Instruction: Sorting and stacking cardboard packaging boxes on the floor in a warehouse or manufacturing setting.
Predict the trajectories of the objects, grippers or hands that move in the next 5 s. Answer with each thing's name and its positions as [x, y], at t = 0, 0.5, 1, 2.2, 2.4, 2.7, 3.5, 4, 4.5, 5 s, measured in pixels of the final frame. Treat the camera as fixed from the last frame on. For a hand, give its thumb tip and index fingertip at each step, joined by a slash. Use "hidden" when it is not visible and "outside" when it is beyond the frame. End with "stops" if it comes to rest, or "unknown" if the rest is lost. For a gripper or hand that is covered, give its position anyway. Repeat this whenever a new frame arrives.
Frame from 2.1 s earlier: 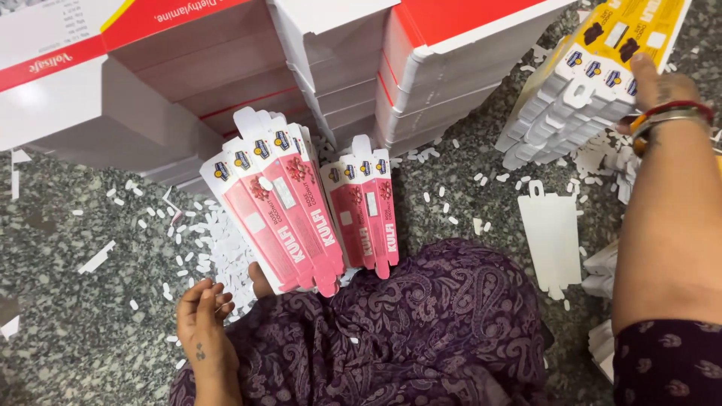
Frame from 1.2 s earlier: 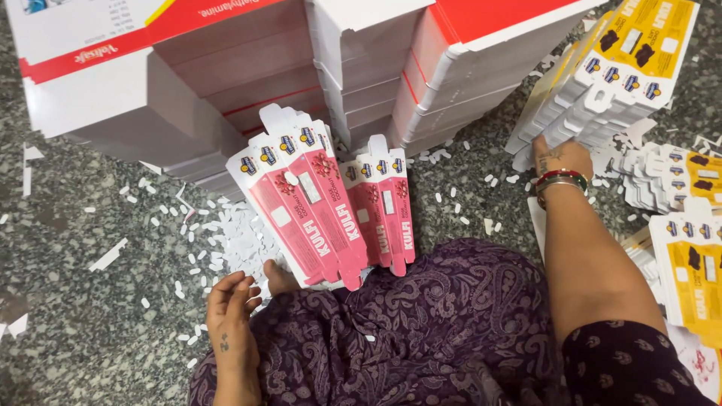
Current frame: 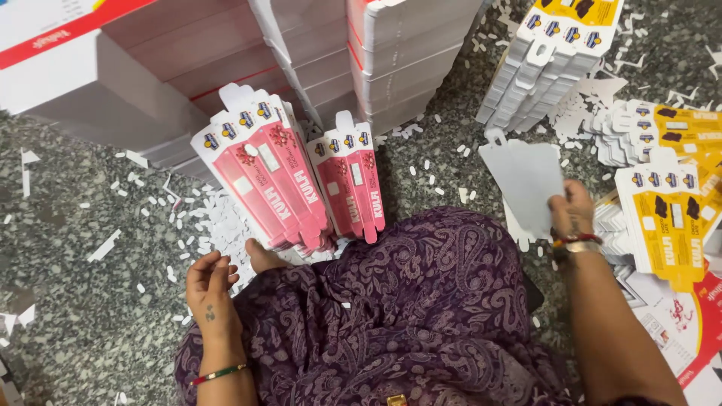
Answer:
yellow Kulfi carton blanks with white backs: [525, 186] [535, 182] [535, 187] [345, 297] [287, 337] [235, 275] [287, 248] [277, 285] [410, 156] outside
left hand: [224, 261]/[219, 255] [227, 265]/[221, 259] [231, 253]/[225, 248] [289, 274]/[318, 244] [305, 280]/[315, 241] [253, 262]/[245, 230] [239, 250]/[262, 195] [194, 271]/[218, 222] [155, 282]/[180, 215] [166, 280]/[172, 270]
right hand: [551, 197]/[554, 188] [560, 195]/[564, 200] [522, 206]/[547, 213] [419, 226]/[426, 216] [348, 281]/[343, 265] [365, 293]/[352, 217] [412, 265]/[398, 228] [383, 281]/[376, 246] [494, 191]/[484, 169] [644, 23]/outside

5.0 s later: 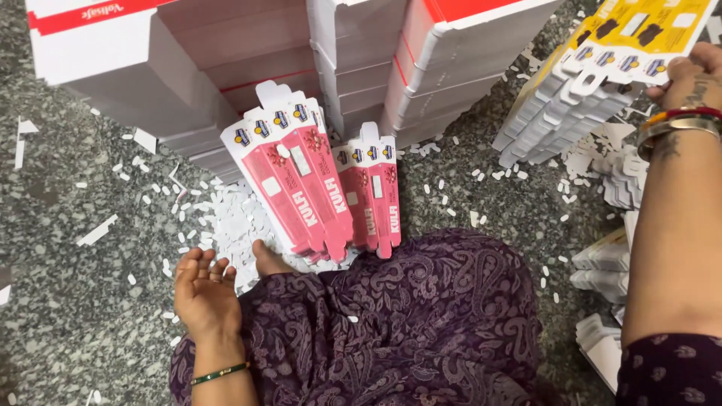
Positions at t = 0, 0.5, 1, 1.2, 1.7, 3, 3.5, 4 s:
yellow Kulfi carton blanks with white backs: [643, 34] [622, 46] [610, 51] hidden hidden hidden hidden hidden
small bunch of yellow Kulfi carton blanks: [684, 243] [684, 243] [684, 243] [684, 243] [681, 257] [379, 312] [371, 305] [367, 301]
thick stack of yellow Kulfi carton blanks: [601, 265] [601, 265] [601, 265] [601, 265] [601, 265] [662, 240] [654, 250] [641, 245]
left hand: [187, 265]/[192, 255] [211, 259]/[213, 251] [217, 252]/[218, 243] [217, 252]/[217, 244] [218, 266]/[213, 256] [361, 307]/[361, 303] [358, 300]/[358, 296] [356, 299]/[356, 295]
right hand: [680, 65]/[685, 43] [659, 82]/[663, 67] [689, 206]/[700, 194] [720, 272]/outside [630, 288]/[690, 283] [712, 249]/[693, 237] [688, 247]/[683, 231] [670, 236]/[659, 230]

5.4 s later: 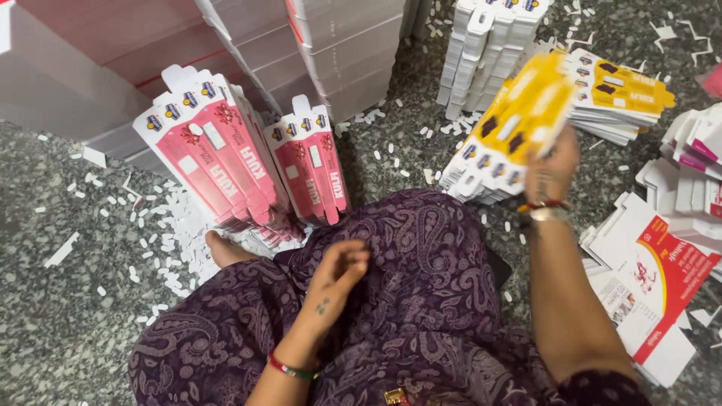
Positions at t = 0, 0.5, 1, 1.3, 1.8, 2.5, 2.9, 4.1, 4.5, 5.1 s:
small bunch of yellow Kulfi carton blanks: [521, 118] [506, 134] [506, 134] [503, 133] [508, 142] [514, 131] [525, 117] [554, 77] stops
thick stack of yellow Kulfi carton blanks: [496, 169] [496, 169] [501, 147] [497, 147] [502, 154] [508, 145] [519, 133] [519, 123] stops
left hand: [362, 267]/[360, 246] [341, 285]/[340, 278] [338, 282]/[339, 282] [335, 284]/[339, 283] [338, 282]/[339, 283] [338, 287]/[340, 284] [339, 288]/[341, 283] [347, 281]/[347, 275] [315, 250]/[299, 229] [195, 209]/[153, 186]
right hand: [526, 153]/[558, 129] [523, 187]/[552, 171] [485, 199]/[462, 174] [487, 203]/[464, 183] [452, 225]/[432, 199] [448, 206]/[440, 199] [459, 198]/[455, 191] [460, 179]/[456, 160] [393, 175]/[388, 153] [271, 181]/[280, 128]

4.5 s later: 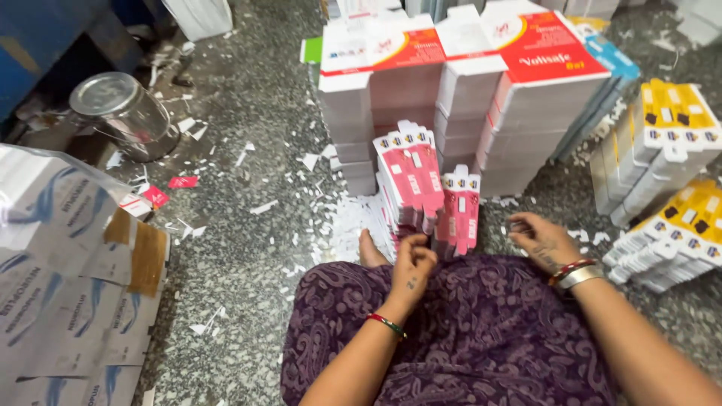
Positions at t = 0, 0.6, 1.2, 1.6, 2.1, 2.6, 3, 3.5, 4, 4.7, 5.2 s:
bunch of pink Kulfi carton blanks: [411, 169] [402, 172] [393, 178] [426, 164] [397, 190] [407, 275] [404, 273] [391, 270] [388, 273] [393, 286] [494, 229]
bunch of pink Kulfi carton blanks: hidden hidden hidden hidden hidden hidden hidden hidden hidden [419, 262] [414, 302]
left hand: [434, 260]/[428, 242] [389, 192]/[365, 173] [392, 201]/[370, 173] [404, 217]/[379, 178] [352, 199]/[325, 180] [405, 263]/[399, 231] [398, 250]/[399, 240] [393, 247]/[387, 233] [395, 253]/[390, 244] [381, 258]/[396, 259] [389, 266]/[388, 249]
right hand: [514, 234]/[514, 219] [431, 200]/[449, 172] [424, 201]/[435, 180] [425, 191]/[438, 171] [417, 211]/[423, 179] [419, 280]/[436, 238] [415, 279]/[427, 237] [408, 276]/[417, 236] [409, 268]/[407, 249] [416, 285]/[416, 277] [511, 236]/[527, 219]

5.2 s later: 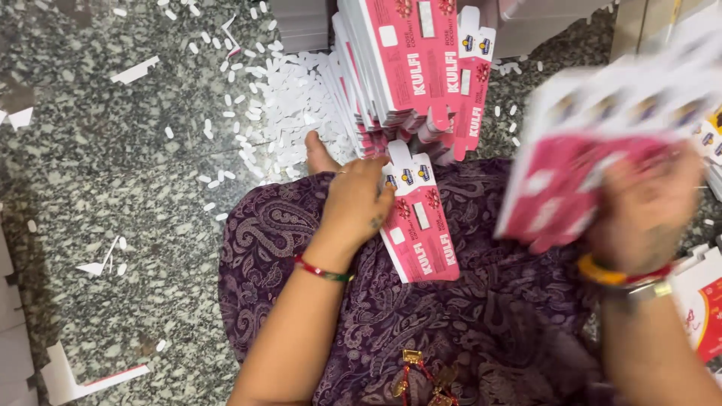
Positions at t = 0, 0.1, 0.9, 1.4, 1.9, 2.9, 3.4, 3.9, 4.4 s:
bunch of pink Kulfi carton blanks: [598, 152] [647, 110] [536, 111] [536, 111] [536, 111] [536, 111] [536, 111] hidden hidden
bunch of pink Kulfi carton blanks: [415, 220] [415, 220] [417, 226] [418, 235] [419, 239] [412, 243] [563, 173] [522, 123] [522, 123]
bunch of pink Kulfi carton blanks: [415, 47] [415, 47] [415, 47] [415, 47] [415, 47] [415, 47] [415, 47] [415, 47] [384, 74]
left hand: [390, 185]/[388, 156] [398, 192]/[388, 162] [402, 187]/[394, 171] [398, 179]/[392, 160] [399, 186]/[392, 176] [377, 189]/[401, 187] [367, 156]/[370, 145] [362, 148]/[354, 130] [390, 151]/[366, 104]
right hand: [610, 158]/[645, 129] [669, 115]/[705, 91] [436, 194]/[438, 162] [415, 221]/[413, 192] [412, 228]/[415, 196] [416, 245]/[415, 222] [567, 166]/[592, 151] [607, 122]/[652, 97] [445, 99]/[465, 48]

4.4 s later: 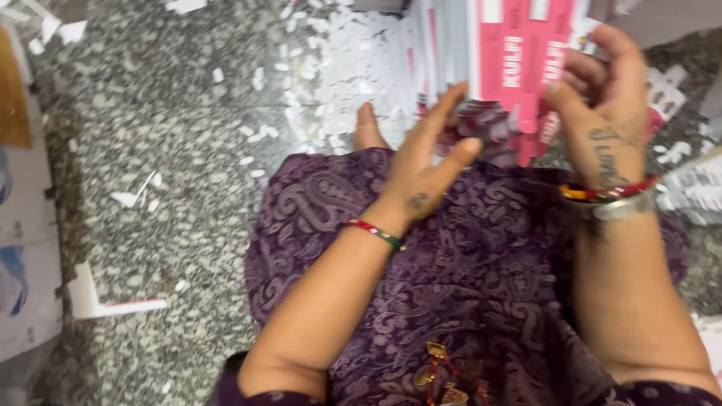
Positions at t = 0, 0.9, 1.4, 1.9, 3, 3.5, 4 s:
bunch of pink Kulfi carton blanks: [525, 51] [528, 40] [538, 30] [587, 50] [611, 244] [624, 240] [618, 242]
left hand: [477, 141]/[458, 81] [502, 151]/[489, 88] [499, 173]/[503, 92] [505, 200]/[523, 127] [553, 201]/[546, 170] [565, 206]/[576, 167] [557, 215]/[557, 192]
right hand: [550, 91]/[594, 32] [563, 73]/[610, 23] [568, 69]/[606, 25] [637, 73]/[642, 66] [514, 220]/[519, 179] [510, 222]/[517, 183] [508, 224]/[526, 171]

